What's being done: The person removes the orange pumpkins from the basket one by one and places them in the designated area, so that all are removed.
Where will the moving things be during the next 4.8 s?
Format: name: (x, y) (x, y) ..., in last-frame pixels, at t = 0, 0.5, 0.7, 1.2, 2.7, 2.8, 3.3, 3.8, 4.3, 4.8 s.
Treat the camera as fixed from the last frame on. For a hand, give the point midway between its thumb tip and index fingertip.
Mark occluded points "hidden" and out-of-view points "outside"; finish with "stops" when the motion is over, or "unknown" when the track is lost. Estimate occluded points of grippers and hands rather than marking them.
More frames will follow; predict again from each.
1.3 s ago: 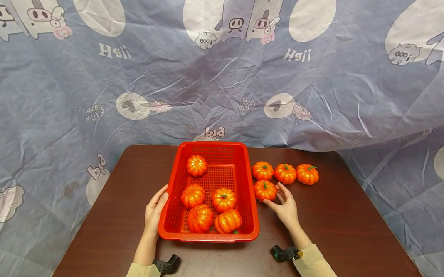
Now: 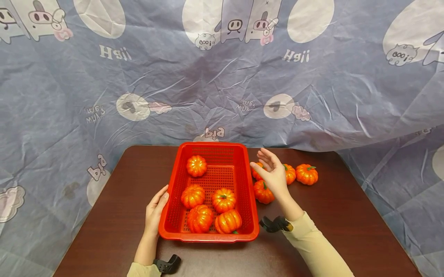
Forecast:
small orange pumpkin: (223, 200) (223, 200) (223, 200) (223, 200) (221, 202) (221, 201) (220, 200) (226, 189) (249, 181) (283, 179)
right hand: (262, 156) (245, 155) (236, 161) (223, 177) (223, 190) (223, 189) (223, 185) (233, 176) (260, 169) (296, 167)

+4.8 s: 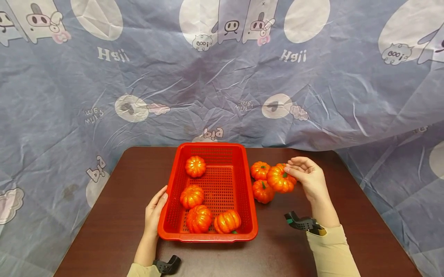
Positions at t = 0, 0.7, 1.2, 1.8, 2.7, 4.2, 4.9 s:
small orange pumpkin: (281, 178) (294, 187) (291, 192) stops
right hand: (293, 166) (307, 174) (304, 177) (301, 177) (293, 166) (235, 206) (231, 219)

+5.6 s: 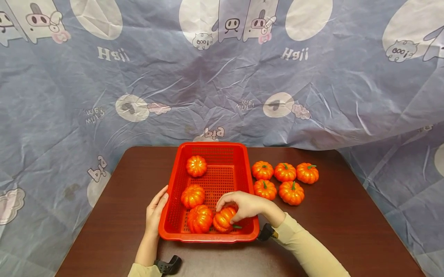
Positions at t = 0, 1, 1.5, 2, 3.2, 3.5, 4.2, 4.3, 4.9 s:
small orange pumpkin: (225, 219) (224, 219) (220, 216) (237, 195) (299, 180) (312, 181) (322, 188) (322, 188) (318, 193)
right hand: (229, 218) (227, 218) (228, 211) (249, 188) (318, 175) (331, 179) (341, 187) (340, 188) (335, 190)

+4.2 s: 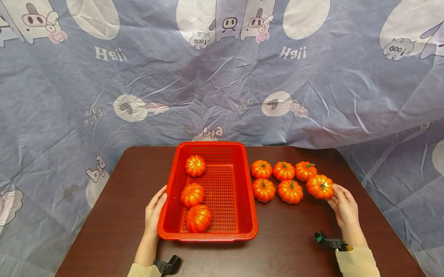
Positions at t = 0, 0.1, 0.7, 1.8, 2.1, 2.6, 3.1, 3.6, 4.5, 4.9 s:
right hand: (339, 185) (338, 187) (333, 189) (335, 177) (326, 167) (299, 151) (263, 149) (231, 162) (204, 199) (203, 206)

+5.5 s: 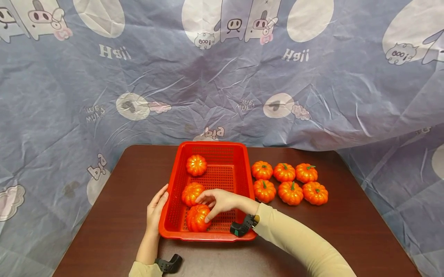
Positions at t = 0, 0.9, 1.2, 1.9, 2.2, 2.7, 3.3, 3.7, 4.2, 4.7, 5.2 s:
small orange pumpkin: (199, 218) (201, 217) (200, 217) (204, 191) (212, 184) (235, 178) (264, 182) (279, 188) (282, 193) (280, 198) (279, 205)
right hand: (205, 212) (207, 213) (206, 211) (214, 186) (222, 180) (245, 176) (273, 180) (288, 185) (288, 191) (288, 197) (286, 204)

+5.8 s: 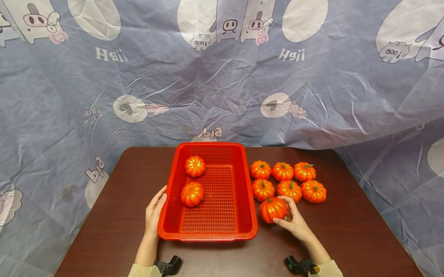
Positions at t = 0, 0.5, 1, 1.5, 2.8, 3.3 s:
small orange pumpkin: (273, 210) (270, 213) (269, 215) (266, 218) stops
right hand: (281, 209) (279, 213) (277, 214) (277, 214) (259, 160) (226, 157)

